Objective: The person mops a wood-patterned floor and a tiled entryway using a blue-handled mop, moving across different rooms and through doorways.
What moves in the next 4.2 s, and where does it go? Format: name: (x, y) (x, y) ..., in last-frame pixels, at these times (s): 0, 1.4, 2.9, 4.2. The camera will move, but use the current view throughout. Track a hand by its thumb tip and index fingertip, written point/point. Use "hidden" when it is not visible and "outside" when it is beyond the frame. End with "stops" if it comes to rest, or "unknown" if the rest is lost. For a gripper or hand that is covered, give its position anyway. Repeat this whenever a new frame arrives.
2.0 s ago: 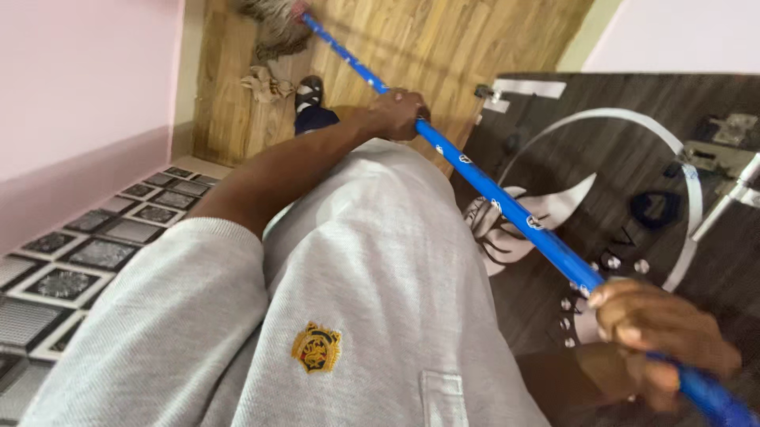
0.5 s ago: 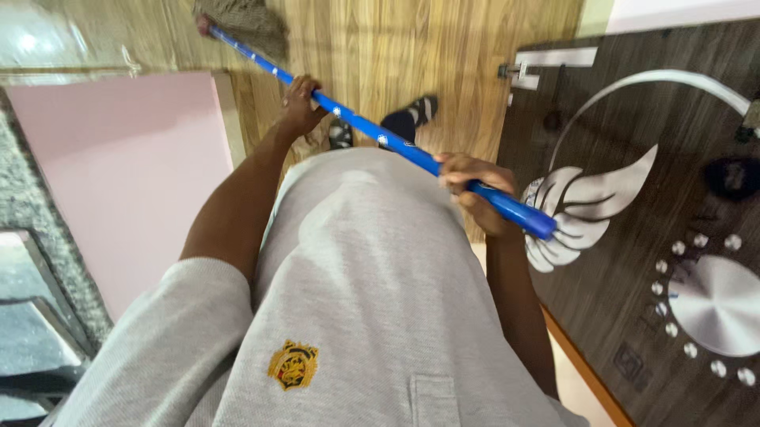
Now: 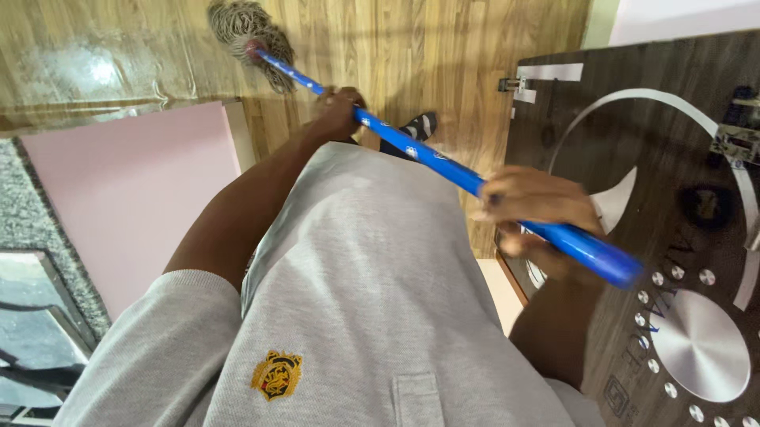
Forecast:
blue-handled string mop: (366, 119) (395, 86) (491, 134) outside
left hand: (364, 117)/(362, 112) (397, 108)/(397, 94) (473, 160)/(473, 132) outside
right hand: (514, 258)/(486, 220) (511, 320)/(508, 275) outside outside

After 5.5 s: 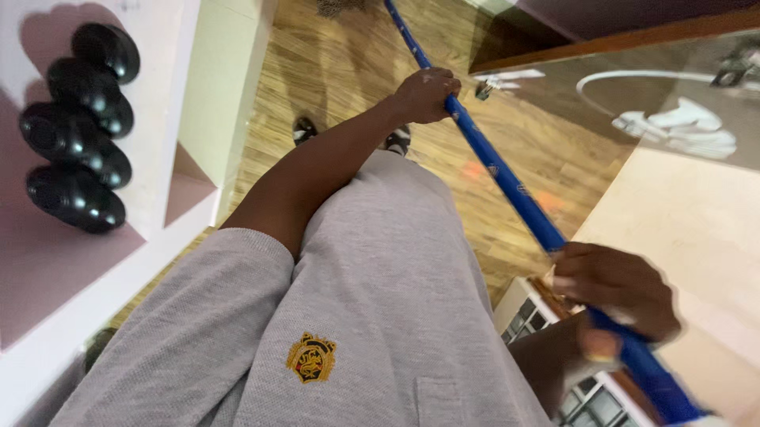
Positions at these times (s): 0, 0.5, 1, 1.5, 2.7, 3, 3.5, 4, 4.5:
blue-handled string mop: (463, 121) (382, 162) (393, 172) (507, 194) (352, 224) (330, 200) (289, 241) (278, 380) outside
left hand: (461, 110)/(446, 98) (380, 175)/(368, 155) (382, 173)/(368, 161) (469, 171)/(465, 165) (341, 207)/(344, 193) (325, 165)/(323, 155) (304, 183)/(304, 171) (299, 295)/(305, 295) (235, 376)/(242, 376)
right hand: (600, 352)/(566, 278) (578, 365)/(539, 306) (585, 334)/(544, 284) (709, 423)/(653, 372) outside/(351, 423) (307, 392)/(315, 365) (222, 405)/(236, 379) outside outside

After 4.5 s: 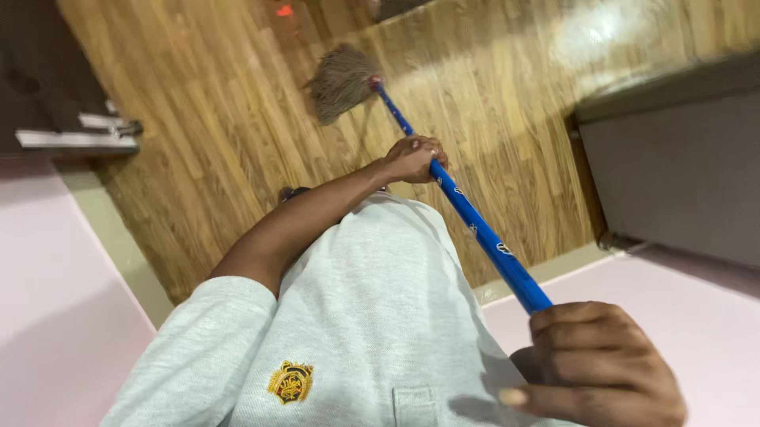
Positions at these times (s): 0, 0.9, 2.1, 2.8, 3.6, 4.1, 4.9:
blue-handled string mop: (443, 178) (367, 141) (371, 155) (508, 191) (414, 122) (381, 122) (249, 300)
left hand: (441, 177)/(439, 169) (377, 162)/(377, 150) (346, 159)/(345, 155) (470, 206)/(473, 195) (396, 129)/(401, 127) (380, 120)/(385, 112) (233, 279)/(247, 274)
right hand: (586, 420)/(520, 367) (526, 313)/(483, 259) (520, 309)/(474, 274) (568, 348)/(500, 313) (364, 337)/(390, 299) (328, 269)/(343, 237) outside

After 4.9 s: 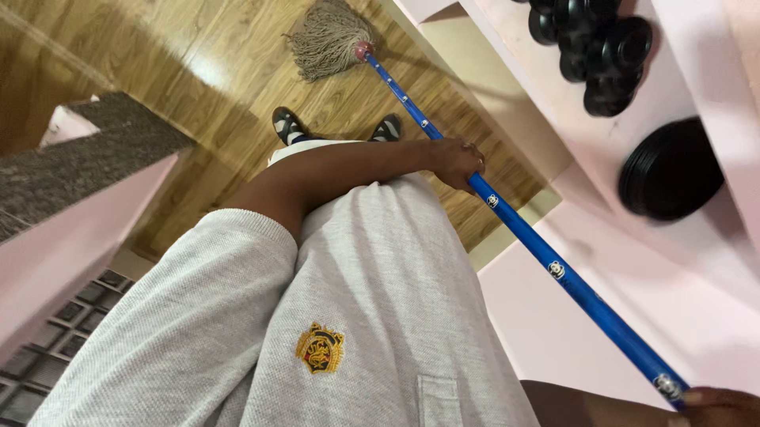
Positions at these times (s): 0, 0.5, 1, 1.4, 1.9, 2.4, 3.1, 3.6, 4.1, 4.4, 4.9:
blue-handled string mop: (482, 187) (360, 141) (208, 78) (239, 72) (392, 170) (329, 175) (192, 34) (196, 56) (269, 86) (329, 155) (343, 205)
left hand: (473, 196)/(467, 183) (360, 142)/(358, 130) (234, 76)/(213, 46) (262, 81)/(239, 45) (386, 172)/(383, 158) (325, 178)/(325, 164) (238, 44)/(225, 17) (225, 67)/(204, 18) (283, 91)/(274, 67) (333, 162)/(330, 145) (341, 219)/(341, 201)
right hand: outside/(731, 391) (549, 303)/(544, 289) (306, 187)/(302, 168) (357, 198)/(338, 166) (570, 412)/(554, 365) outside/(467, 405) (229, 146)/(225, 136) (231, 177)/(228, 160) (348, 213)/(343, 187) (435, 348)/(418, 295) outside/(460, 373)

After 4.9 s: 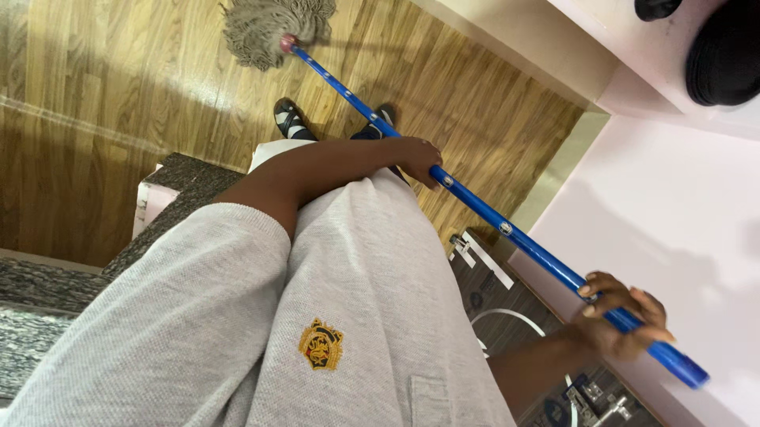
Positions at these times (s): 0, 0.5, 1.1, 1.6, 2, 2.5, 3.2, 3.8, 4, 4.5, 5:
blue-handled string mop: (444, 178) (360, 92) (305, 31) (435, 62) (398, 118) (336, 23) outside (428, 76) (424, 139) (317, 114) outside
left hand: (435, 193)/(424, 177) (368, 111)/(357, 90) (293, 45)/(284, 37) (430, 100)/(430, 87) (393, 145)/(389, 128) (338, 56)/(339, 43) outside (392, 103)/(393, 92) (400, 158)/(400, 146) (301, 124)/(311, 122) outside
right hand: (660, 339)/(634, 290) (569, 177)/(536, 152) (472, 63)/(436, 55) (759, 272)/(664, 230) (471, 368)/(462, 323) (496, 208)/(478, 162) (364, 12)/outside (595, 269)/(570, 225) (520, 393)/(504, 330) (295, 357)/(324, 310) (394, 30)/outside

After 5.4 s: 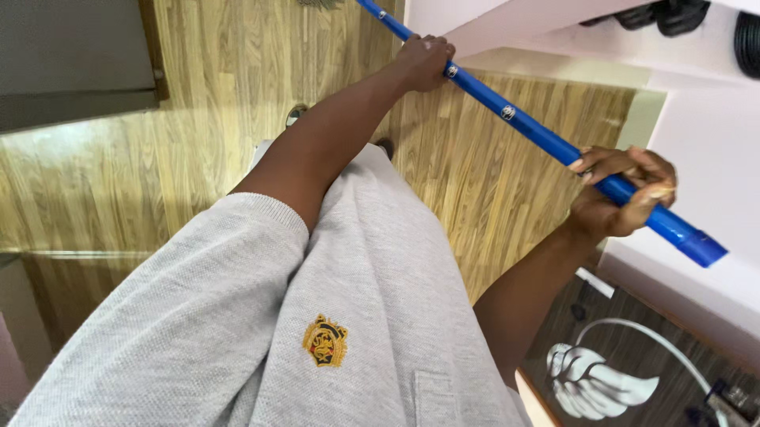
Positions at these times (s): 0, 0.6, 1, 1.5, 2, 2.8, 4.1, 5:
blue-handled string mop: (456, 75) (378, 124) (388, 129) (496, 183) (437, 188) (260, 22) (287, 56) (233, 170)
left hand: (448, 78)/(446, 61) (355, 120)/(348, 111) (370, 122)/(362, 117) (483, 193)/(475, 180) (428, 203)/(412, 191) (277, 40)/(268, 20) (322, 77)/(311, 80) (256, 160)/(246, 159)
right hand: (657, 194)/(638, 153) (515, 188)/(492, 175) (548, 194)/(516, 174) (744, 367)/(720, 312) (626, 377)/(613, 332) (353, 84)/(345, 76) outside (281, 138)/(267, 138)

